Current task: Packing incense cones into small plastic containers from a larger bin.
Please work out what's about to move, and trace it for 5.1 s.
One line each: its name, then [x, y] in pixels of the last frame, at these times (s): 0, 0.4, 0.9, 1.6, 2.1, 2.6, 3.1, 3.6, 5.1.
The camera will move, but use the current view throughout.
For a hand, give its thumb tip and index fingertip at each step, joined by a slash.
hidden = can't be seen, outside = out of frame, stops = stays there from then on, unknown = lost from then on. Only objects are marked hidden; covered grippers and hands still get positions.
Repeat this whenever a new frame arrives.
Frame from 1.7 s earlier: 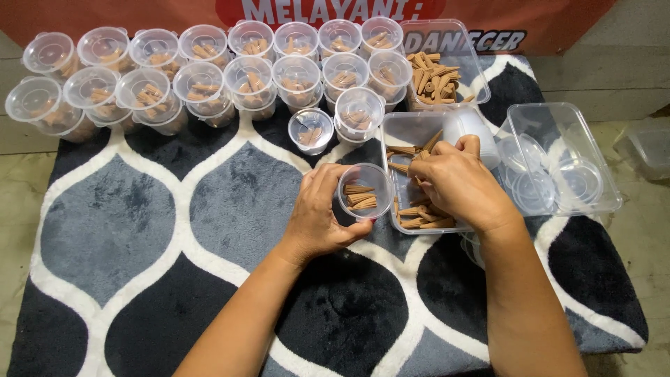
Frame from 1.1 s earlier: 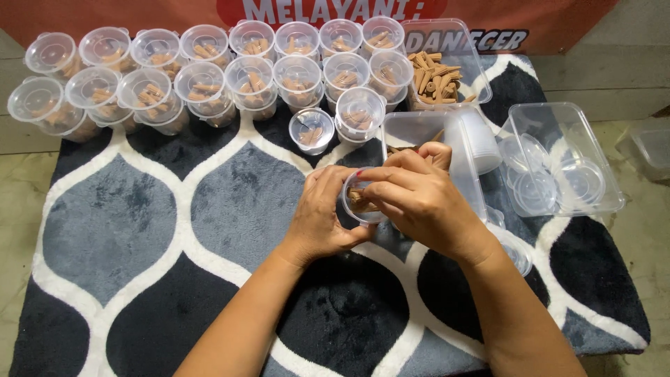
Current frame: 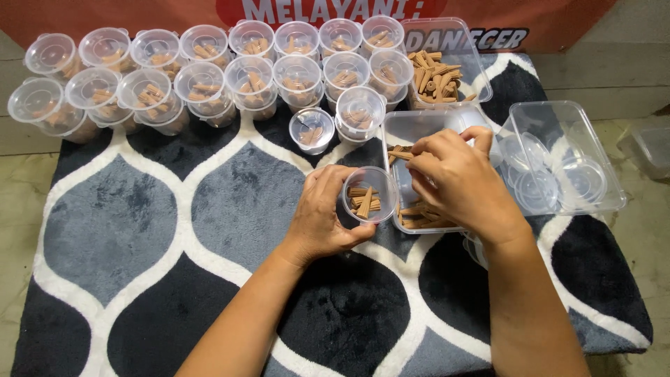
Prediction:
small clear plastic cup: [368, 196] [368, 197] [368, 197] [367, 195] [352, 188] [349, 186] [349, 183] [348, 180] [323, 159]
round clear plastic lid: hidden hidden hidden [501, 258] [501, 258] [501, 258] [515, 237] [530, 258] [326, 154]
brown incense cone: [365, 203] [366, 204] [365, 209] [364, 209] [351, 197] [347, 194] [346, 191] [346, 189] hidden
brown incense cone: [401, 155] [383, 167] [359, 193] [378, 195] [344, 182] [343, 183] [343, 181] [342, 179] hidden
left hand: [379, 225]/[362, 175] [373, 225]/[364, 176] [372, 226]/[363, 175] [371, 224]/[362, 174] [367, 216]/[341, 168] [365, 211]/[336, 167] [362, 209]/[335, 163] [361, 208]/[333, 161] [328, 169]/[294, 141]
right hand: [412, 170]/[421, 178] [394, 182]/[393, 182] [383, 197]/[370, 195] [519, 184]/[496, 175] [483, 276]/[503, 259] [484, 286]/[503, 265] [490, 252]/[511, 241] [544, 276]/[534, 264] [313, 186]/[306, 179]

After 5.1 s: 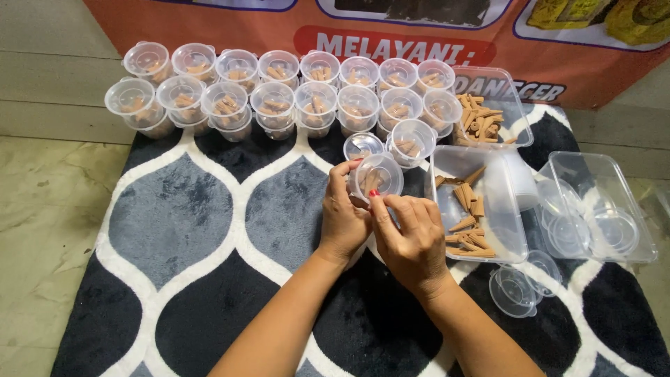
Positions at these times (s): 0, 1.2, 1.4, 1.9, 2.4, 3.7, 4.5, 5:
small clear plastic cup: [377, 181] [375, 188] [355, 183] [380, 200] [380, 203] [388, 195] [388, 214] [389, 201]
round clear plastic lid: [379, 177] [373, 184] [354, 180] [379, 196] [379, 200] [386, 192] [386, 210] [387, 198]
left hand: [380, 191]/[354, 162] [369, 184]/[354, 170] [345, 172]/[343, 166] [373, 184]/[371, 177] [378, 182]/[373, 181] [374, 185]/[369, 176] [381, 193]/[387, 192] [366, 191]/[366, 176]
right hand: [373, 204]/[370, 197] [370, 213]/[367, 207] [395, 212]/[401, 184] [392, 193]/[389, 182] [389, 195]/[391, 191] [402, 193]/[403, 193] [420, 195]/[388, 187] [428, 197]/[408, 181]

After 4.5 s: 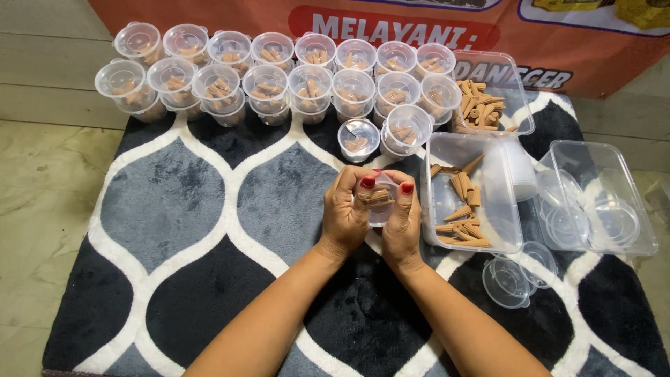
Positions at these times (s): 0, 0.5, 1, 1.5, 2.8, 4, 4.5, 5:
small clear plastic cup: [378, 200] [380, 187] [363, 187] [365, 186] [376, 178] [365, 187] [369, 185] [372, 185]
round clear plastic lid: [378, 197] [380, 184] [363, 185] [365, 184] [377, 175] [365, 185] [369, 183] [372, 183]
left hand: [370, 178]/[378, 177] [354, 175]/[357, 161] [357, 175]/[357, 165] [353, 181]/[353, 167] [361, 189]/[351, 170] [350, 172]/[359, 166] [356, 178]/[357, 165] [359, 178]/[361, 165]
right hand: [411, 181]/[379, 173] [421, 183]/[401, 167] [371, 190]/[378, 182] [369, 189]/[383, 179] [380, 178]/[390, 169] [376, 183]/[385, 179] stops

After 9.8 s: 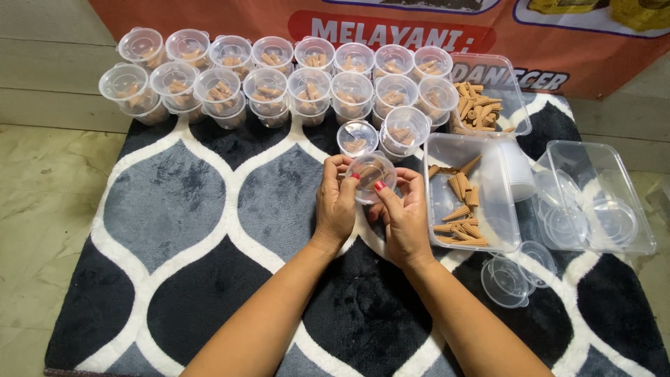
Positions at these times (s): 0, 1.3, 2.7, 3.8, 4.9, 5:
left hand: [353, 176]/[352, 164] [356, 180]/[354, 167] [356, 180]/[349, 166] [368, 189]/[350, 156] [360, 164]/[350, 161] [346, 161]/[349, 160]
right hand: [378, 179]/[391, 170] [376, 182]/[385, 177] [379, 179]/[388, 174] [378, 178]/[387, 171] [387, 179]/[377, 165] [387, 179]/[377, 165]

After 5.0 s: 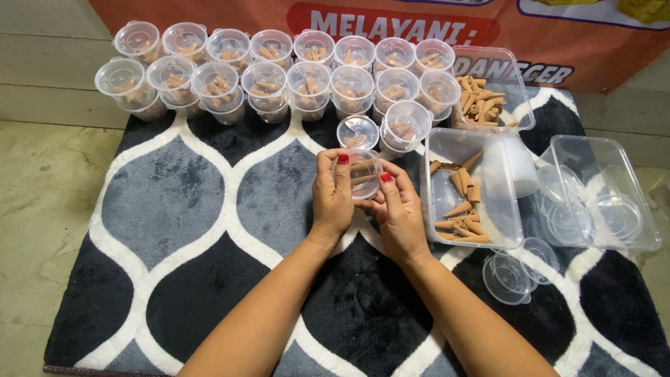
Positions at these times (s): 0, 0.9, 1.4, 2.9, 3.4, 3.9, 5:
small clear plastic cup: [358, 175] [371, 175] [368, 179] [366, 186] [366, 182] [369, 187] [373, 181]
round clear plastic lid: [358, 173] [371, 172] [368, 177] [366, 184] [366, 180] [369, 185] [373, 179]
left hand: [345, 156]/[348, 155] [355, 167]/[357, 154] [353, 174]/[357, 158] [354, 169]/[368, 163] [355, 173]/[355, 162] [355, 171]/[365, 163] [371, 177]/[360, 158]
right hand: [387, 174]/[377, 160] [374, 184]/[388, 167] [379, 178]/[388, 171] [365, 191]/[372, 164] [369, 185]/[381, 165] [366, 188]/[374, 165] [397, 171]/[385, 163]

